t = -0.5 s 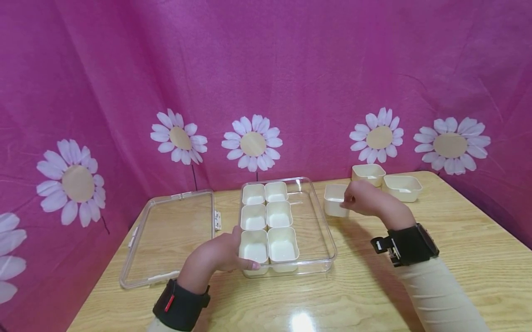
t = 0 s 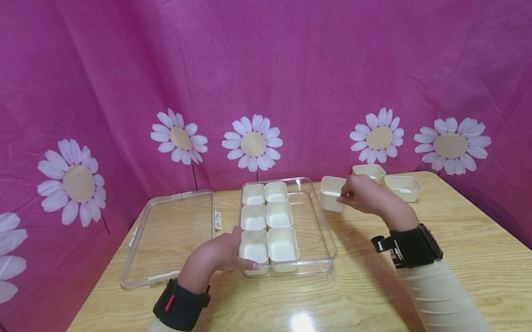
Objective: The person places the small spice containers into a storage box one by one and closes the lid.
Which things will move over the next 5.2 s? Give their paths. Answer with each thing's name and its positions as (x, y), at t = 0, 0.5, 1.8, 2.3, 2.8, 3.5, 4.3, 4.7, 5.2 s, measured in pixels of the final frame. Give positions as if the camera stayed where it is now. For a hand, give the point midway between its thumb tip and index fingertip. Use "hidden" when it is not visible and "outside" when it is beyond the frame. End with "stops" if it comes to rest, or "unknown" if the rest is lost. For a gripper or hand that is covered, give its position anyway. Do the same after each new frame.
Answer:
small cream spice container: (332, 194) (320, 196) (305, 218) (302, 214) (301, 204) (299, 195) stops
right hand: (339, 200) (329, 203) (317, 222) (309, 221) (308, 217) (309, 217) (307, 218) (309, 218) (315, 212)

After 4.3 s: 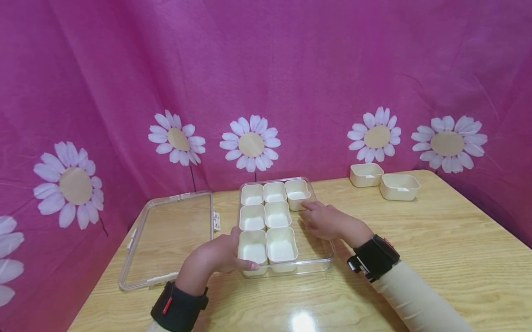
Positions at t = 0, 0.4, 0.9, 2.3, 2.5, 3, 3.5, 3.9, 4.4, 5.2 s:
small cream spice container: (399, 187) (399, 187) (399, 187) (401, 187) (399, 187) (367, 195) (352, 197) (345, 198) (339, 199) (328, 186)
right hand: (305, 218) (308, 217) (313, 212) (375, 192) (374, 193) (368, 198) (357, 202) (352, 204) (348, 205) (338, 195)

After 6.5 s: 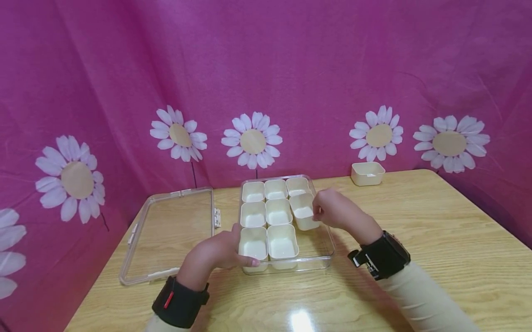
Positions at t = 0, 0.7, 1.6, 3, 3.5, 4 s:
right hand: (317, 216) (316, 221) (316, 218) (318, 214) (319, 210) (334, 194)

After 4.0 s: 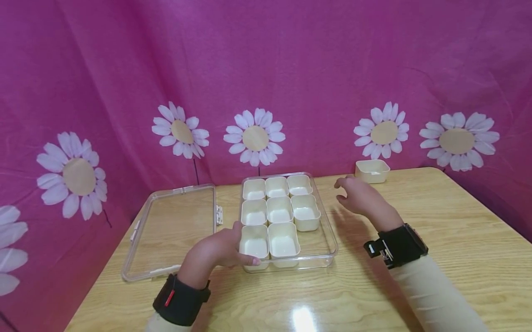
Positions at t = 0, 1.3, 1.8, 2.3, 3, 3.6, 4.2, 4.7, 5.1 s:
small cream spice container: (372, 172) (372, 170) (371, 172) (362, 188) (335, 204) (336, 194) (321, 210) (316, 229) (313, 240)
right hand: (337, 192) (356, 184) (356, 183) (363, 193) (345, 211) (345, 204) (333, 218) (330, 233) (328, 244)

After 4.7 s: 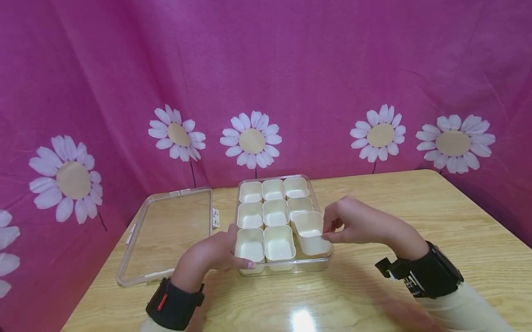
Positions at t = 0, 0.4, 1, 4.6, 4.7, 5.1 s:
small cream spice container: (311, 232) (308, 243) (307, 244) (315, 236) stops
right hand: (325, 235) (324, 247) (322, 250) (322, 240) stops

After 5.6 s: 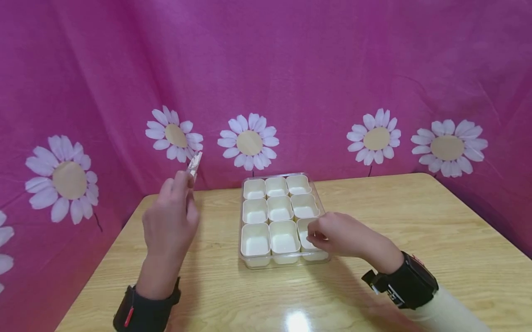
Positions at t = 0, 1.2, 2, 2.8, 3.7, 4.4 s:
clear plastic box lid: (185, 184) (282, 212) (297, 204) (300, 191) (283, 193) (282, 198)
left hand: (198, 187) (306, 265) (197, 174) (248, 191) (229, 191) (219, 176)
right hand: (315, 238) (305, 192) (348, 183) (347, 159) (335, 181) (336, 167)

